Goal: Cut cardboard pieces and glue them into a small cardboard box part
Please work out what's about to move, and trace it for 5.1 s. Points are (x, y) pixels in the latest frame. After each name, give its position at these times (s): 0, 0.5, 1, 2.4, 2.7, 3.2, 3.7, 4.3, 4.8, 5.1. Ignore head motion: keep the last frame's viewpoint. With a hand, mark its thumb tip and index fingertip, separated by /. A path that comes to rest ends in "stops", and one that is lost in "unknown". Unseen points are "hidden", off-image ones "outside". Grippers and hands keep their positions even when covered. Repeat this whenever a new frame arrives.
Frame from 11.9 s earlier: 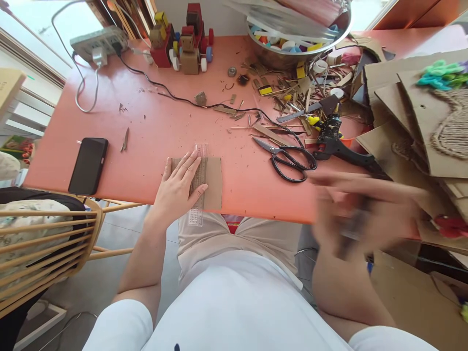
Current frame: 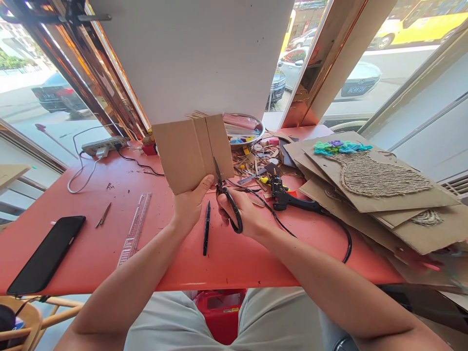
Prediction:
small brown cardboard piece: (194, 152) (192, 151) (193, 156) (194, 156) (197, 157) (196, 156) (198, 160) stops
left hand: (215, 171)/(203, 176) (184, 162)/(186, 150) (199, 164)/(185, 149) (201, 170)/(186, 145) (202, 170)/(188, 146) (203, 170)/(190, 146) (209, 175)/(193, 148) (210, 176)/(196, 152) (208, 174)/(195, 150) (209, 173)/(197, 152)

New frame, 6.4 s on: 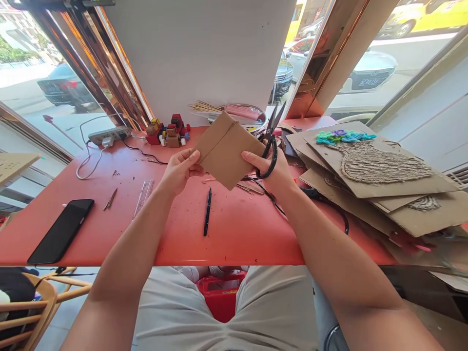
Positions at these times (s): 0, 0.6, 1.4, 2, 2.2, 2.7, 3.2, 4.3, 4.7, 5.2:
black-handled scissors: (271, 139) (226, 173) (224, 177) stops
small brown cardboard piece: (228, 150) (195, 126) (211, 133) (207, 130) (207, 128) (212, 132) (213, 137) (215, 144) (214, 144) (214, 149)
left hand: (209, 155)/(201, 159) (197, 149)/(185, 146) (211, 160)/(200, 152) (213, 162)/(198, 151) (212, 161)/(197, 151) (218, 168)/(204, 159) (212, 154)/(202, 158) (210, 154)/(203, 159) stops
right hand: (234, 153)/(244, 149) (209, 171)/(222, 190) (207, 179)/(226, 190) (203, 178)/(228, 190) (202, 178)/(227, 190) (204, 176)/(227, 189) (205, 178)/(224, 192) (205, 176)/(226, 190) (202, 177)/(224, 194) (200, 177)/(223, 195)

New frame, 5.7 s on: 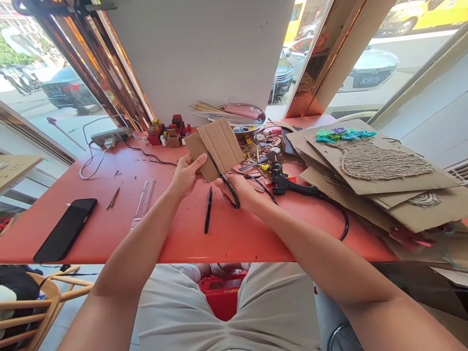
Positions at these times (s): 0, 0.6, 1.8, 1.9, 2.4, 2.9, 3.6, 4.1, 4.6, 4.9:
black-handled scissors: (222, 177) (223, 177) (225, 177) (224, 177) (223, 177) (224, 178) (224, 175) (226, 173) (249, 150) (242, 149)
small brown cardboard piece: (214, 149) (202, 160) (206, 164) (207, 164) (207, 165) (208, 166) (213, 169) (214, 170) (217, 176) (197, 152)
left hand: (210, 153)/(205, 157) (211, 157)/(203, 161) (217, 161)/(206, 164) (217, 162)/(206, 165) (217, 164)/(208, 167) (220, 166)/(209, 169) (223, 170)/(214, 173) (226, 174)/(218, 177) (229, 181)/(221, 177) (205, 152)/(204, 148)
right hand: (204, 176)/(223, 192) (203, 172)/(222, 189) (202, 170)/(221, 192) (201, 171)/(221, 193) (200, 170)/(220, 192) (200, 170)/(220, 193) (201, 169)/(221, 190) (201, 167)/(222, 189) (220, 152)/(236, 166) (220, 167)/(229, 165)

